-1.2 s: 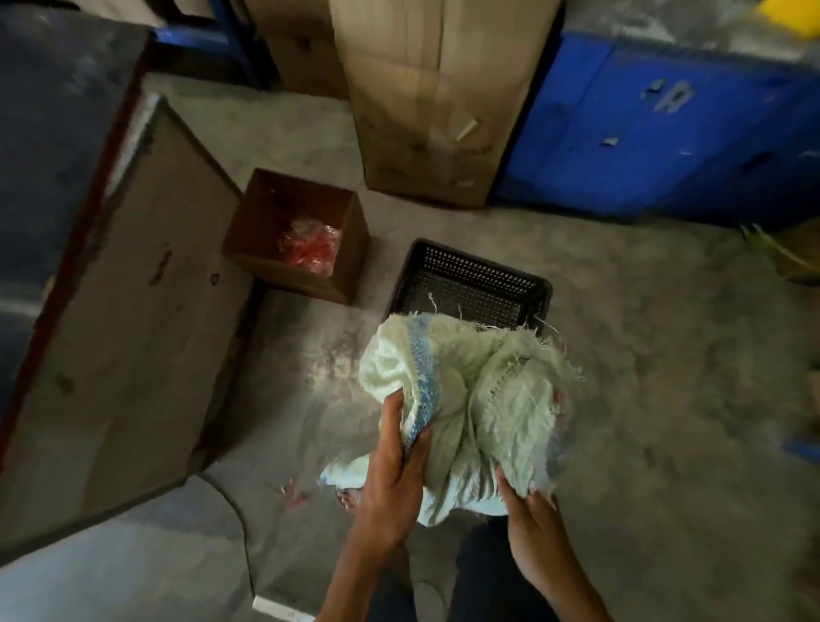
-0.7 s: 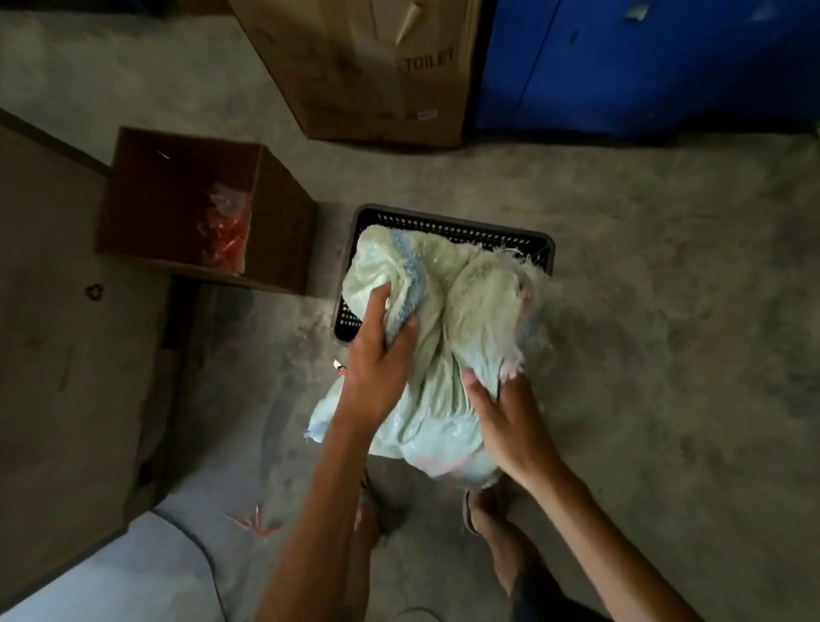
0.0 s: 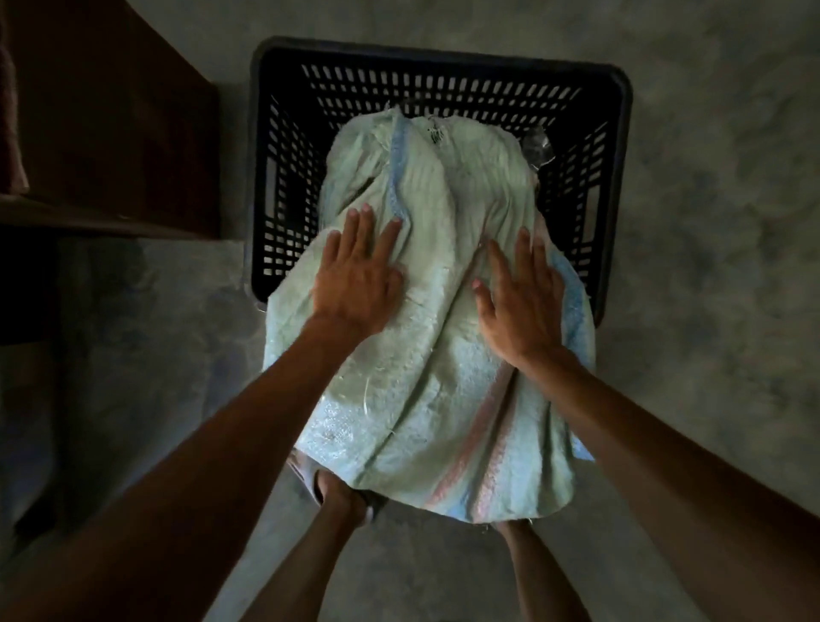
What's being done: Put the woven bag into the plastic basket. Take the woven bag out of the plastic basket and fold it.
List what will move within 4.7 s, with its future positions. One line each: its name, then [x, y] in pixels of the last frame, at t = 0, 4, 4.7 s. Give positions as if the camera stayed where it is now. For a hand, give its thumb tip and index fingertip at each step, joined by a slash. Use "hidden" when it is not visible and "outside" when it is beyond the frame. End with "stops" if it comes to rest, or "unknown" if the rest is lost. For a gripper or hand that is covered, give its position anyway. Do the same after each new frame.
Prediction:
pale green woven bag: [433, 321] [384, 462] hidden
left hand: [399, 263]/[392, 215] [108, 530]/[114, 512] unknown
right hand: [476, 280]/[492, 240] outside/[553, 588] unknown

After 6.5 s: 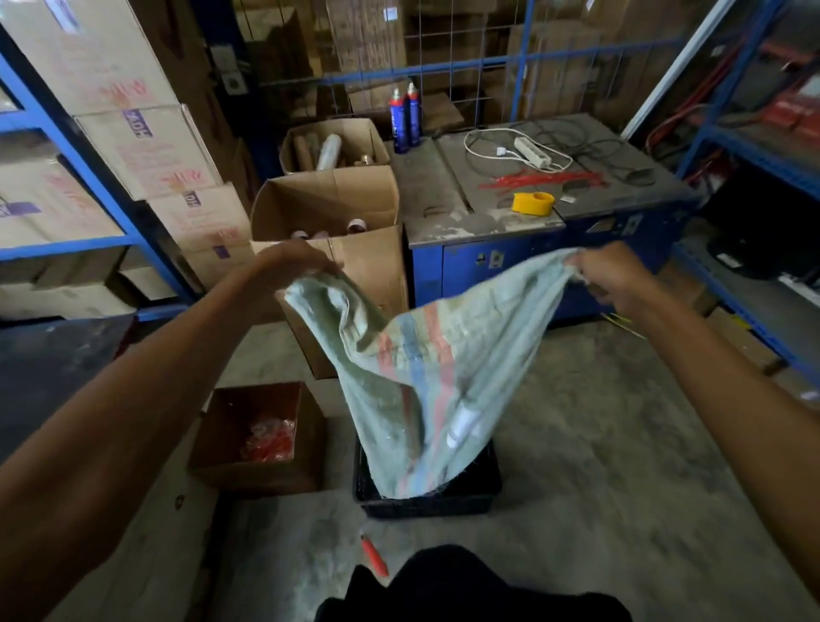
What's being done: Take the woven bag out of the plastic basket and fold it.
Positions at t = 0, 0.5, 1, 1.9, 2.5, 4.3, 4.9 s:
pale green woven bag: [420, 372] [418, 298] [405, 266] [441, 281] [476, 263] [531, 204] [551, 198]
right hand: [565, 261]/[571, 267] [568, 89]/[566, 98] [516, 12]/[534, 45] [456, 234]/[479, 161] [550, 132]/[575, 89] [564, 219]/[582, 174] [576, 56]/[568, 31]

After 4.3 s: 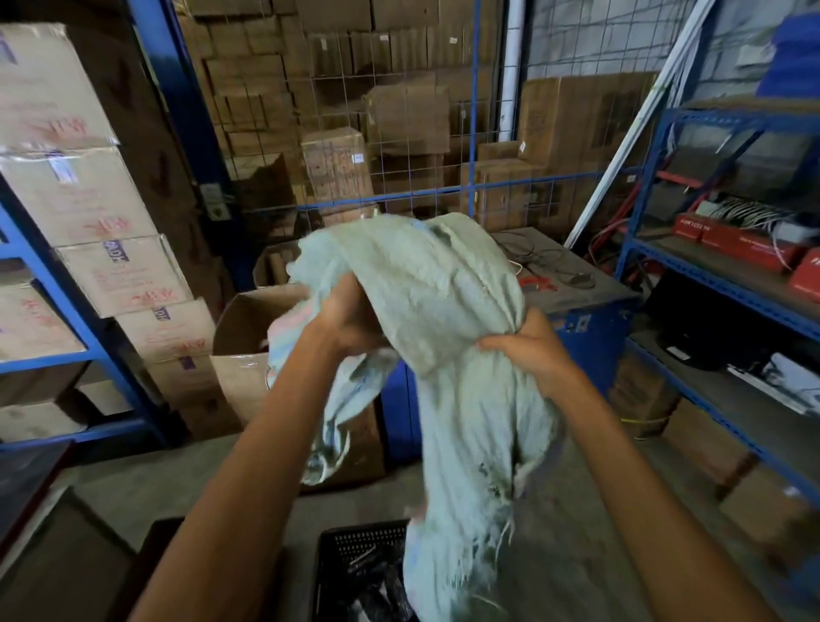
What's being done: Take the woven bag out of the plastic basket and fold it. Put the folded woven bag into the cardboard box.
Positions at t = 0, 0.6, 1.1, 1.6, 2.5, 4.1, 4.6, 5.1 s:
pale green woven bag: [442, 333] [451, 333] [408, 316] [387, 322] [399, 357] [179, 553] [190, 568] [190, 568]
left hand: [386, 264]/[421, 285] [471, 406]/[452, 361] [391, 309]/[404, 299] [347, 312]/[378, 321] [388, 391]/[337, 362] [167, 576]/[179, 580] [177, 588]/[158, 590] outside
right hand: [473, 347]/[487, 305] [449, 225]/[442, 208] [496, 311]/[490, 257] [431, 391]/[460, 331] [409, 326]/[422, 289] [168, 574]/[178, 548] [198, 578]/[211, 550] outside

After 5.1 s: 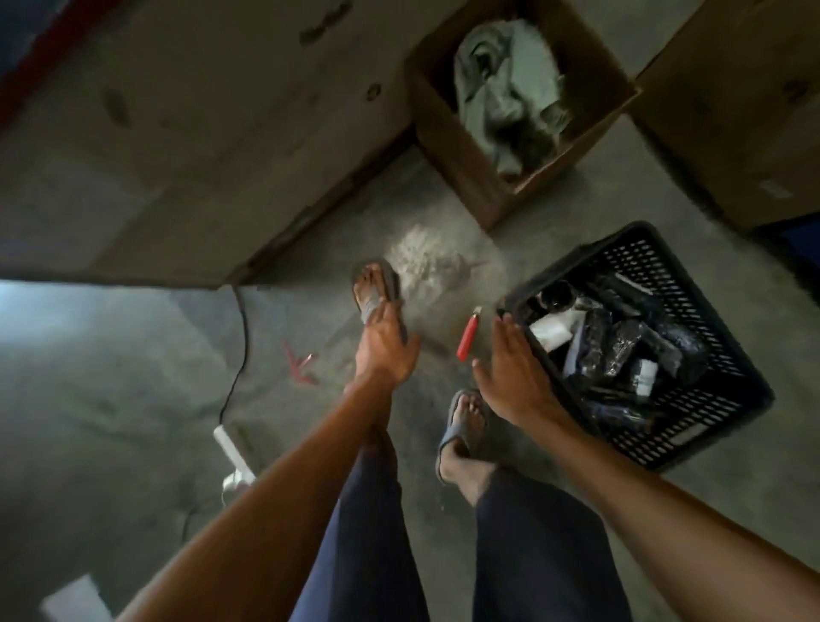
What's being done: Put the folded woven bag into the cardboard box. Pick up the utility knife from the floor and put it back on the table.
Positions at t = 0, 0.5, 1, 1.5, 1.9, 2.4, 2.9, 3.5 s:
red utility knife: [468, 336] [468, 336] [467, 328] [476, 329] [453, 330] [367, 373] outside outside
left hand: [415, 326]/[397, 305] [341, 440]/[317, 424] [369, 386]/[348, 368] [379, 382]/[360, 362] [379, 382]/[360, 361] [291, 393]/[269, 366] outside outside
right hand: [477, 361]/[502, 319] [437, 389]/[457, 362] [449, 348]/[472, 336] [462, 347]/[479, 326] [452, 344]/[459, 331] [360, 389]/[368, 375] outside outside

